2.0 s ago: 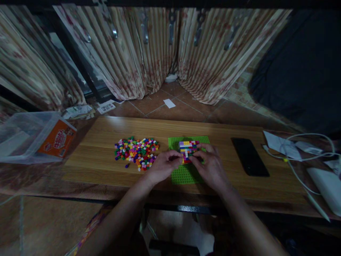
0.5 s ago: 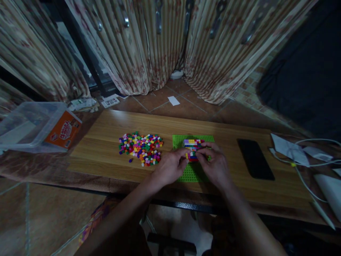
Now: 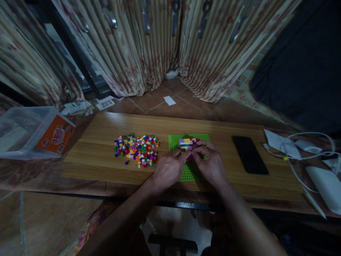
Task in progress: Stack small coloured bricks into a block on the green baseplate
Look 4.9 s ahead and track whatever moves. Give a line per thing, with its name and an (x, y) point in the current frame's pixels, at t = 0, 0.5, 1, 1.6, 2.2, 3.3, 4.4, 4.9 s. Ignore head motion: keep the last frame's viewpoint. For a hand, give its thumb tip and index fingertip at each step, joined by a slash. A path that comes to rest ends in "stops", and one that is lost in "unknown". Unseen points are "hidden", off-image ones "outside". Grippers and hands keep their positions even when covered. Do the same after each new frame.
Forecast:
small yellow brick: hidden hidden hidden hidden hidden (184, 156) (180, 150) (179, 151)
left hand: (184, 161)/(191, 153) (184, 162)/(190, 152) (183, 163)/(183, 143) (182, 162)/(183, 144) (155, 148)/(158, 146) (187, 159)/(187, 156) (180, 152)/(180, 152) (181, 153)/(181, 153)
right hand: (194, 152)/(192, 154) (203, 149)/(200, 145) (202, 152)/(198, 146) (200, 154)/(199, 149) (200, 154)/(198, 150) (188, 159)/(182, 153) (199, 151)/(194, 149) (191, 152)/(188, 152)

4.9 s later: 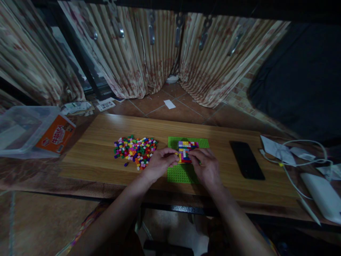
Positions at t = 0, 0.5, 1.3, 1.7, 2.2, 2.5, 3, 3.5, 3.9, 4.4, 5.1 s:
small yellow brick: (178, 154) (177, 155) (177, 155) (177, 155) (177, 155) (178, 155) (178, 156) (181, 155) (185, 157) (195, 152) (191, 154)
left hand: (180, 156)/(179, 156) (179, 157)/(180, 155) (179, 157)/(179, 156) (179, 158)/(180, 157) (179, 158)/(180, 157) (179, 158)/(180, 157) (180, 159)/(181, 158) (184, 158)/(184, 156) (187, 160)/(187, 157) (180, 155)/(182, 154) (179, 157)/(182, 156)
right hand: (190, 155)/(186, 155) (191, 156)/(187, 154) (191, 156)/(188, 151) (191, 155)/(190, 150) (189, 153)/(195, 147) (192, 150)/(196, 145) (190, 151)/(195, 145) (191, 156)/(188, 152) (186, 159)/(184, 157) (198, 154)/(197, 154) (191, 154)/(192, 153)

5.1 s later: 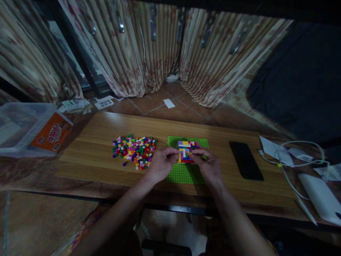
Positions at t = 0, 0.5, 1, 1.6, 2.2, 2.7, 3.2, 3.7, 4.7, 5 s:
small pink brick: hidden hidden hidden hidden hidden (153, 161) (160, 158) (197, 154) (191, 153) (191, 152)
left hand: (179, 156)/(182, 156) (177, 156)/(180, 155) (177, 156)/(181, 155) (156, 142)/(156, 139) (144, 137)/(146, 134) (137, 138)/(140, 135) (145, 143)/(149, 142) (172, 156)/(176, 156) stops
right hand: (191, 154)/(192, 152) (193, 153)/(194, 150) (193, 153)/(193, 151) (197, 152)/(196, 150) (151, 171)/(149, 165) (154, 162)/(150, 157) (162, 160)/(160, 157) (199, 156)/(198, 153) (193, 154)/(191, 155) (194, 155)/(191, 154)

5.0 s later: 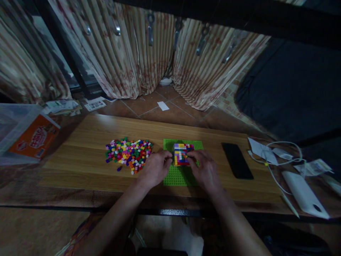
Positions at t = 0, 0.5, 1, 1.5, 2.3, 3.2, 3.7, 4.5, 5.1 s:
left hand: (170, 160)/(173, 159) (170, 160)/(173, 159) (169, 160)/(172, 160) (169, 160)/(172, 160) (167, 160)/(170, 159) (166, 161)/(168, 163) stops

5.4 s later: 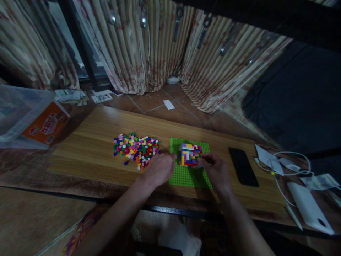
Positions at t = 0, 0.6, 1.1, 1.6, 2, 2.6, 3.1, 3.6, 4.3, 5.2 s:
small orange brick: hidden hidden hidden hidden hidden hidden hidden (190, 156) (203, 153) (195, 155)
left hand: (174, 163)/(175, 163) (174, 163)/(175, 164) (154, 148)/(157, 150) (149, 145)/(153, 144) (155, 151)/(157, 150) (152, 151)/(156, 150) (153, 150)/(156, 151) (190, 162)/(190, 161) (179, 155)/(179, 156) (181, 157)/(184, 157)
right hand: (199, 157)/(201, 157) (197, 155)/(200, 156) (208, 151)/(206, 154) (205, 153)/(203, 155) (202, 154)/(200, 156) (202, 154)/(199, 156) (203, 153)/(199, 156) (193, 161)/(190, 159) (204, 156)/(202, 154) (198, 158)/(193, 156)

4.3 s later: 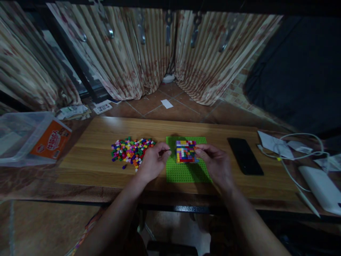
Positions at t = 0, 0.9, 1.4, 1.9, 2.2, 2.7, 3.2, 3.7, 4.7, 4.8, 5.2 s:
small orange brick: (194, 149) (187, 151) (188, 150) (190, 150) (189, 150) (190, 151) (188, 151) (182, 156) hidden hidden hidden
left hand: (171, 153)/(172, 155) (174, 155)/(178, 155) (179, 154)/(180, 154) (177, 153)/(181, 151) (178, 153)/(181, 153) (178, 154)/(178, 157) (180, 155)/(184, 152) (182, 155)/(183, 162) (182, 149)/(177, 152) (181, 150)/(177, 151) (181, 147)/(175, 152)
right hand: (195, 151)/(194, 150) (190, 154)/(186, 153) (192, 153)/(187, 152) (192, 153)/(188, 152) (192, 153)/(189, 152) (192, 154)/(188, 153) (190, 154)/(187, 150) (184, 159)/(181, 152) (193, 153)/(188, 150) (195, 151)/(191, 149) (195, 151)/(192, 149)

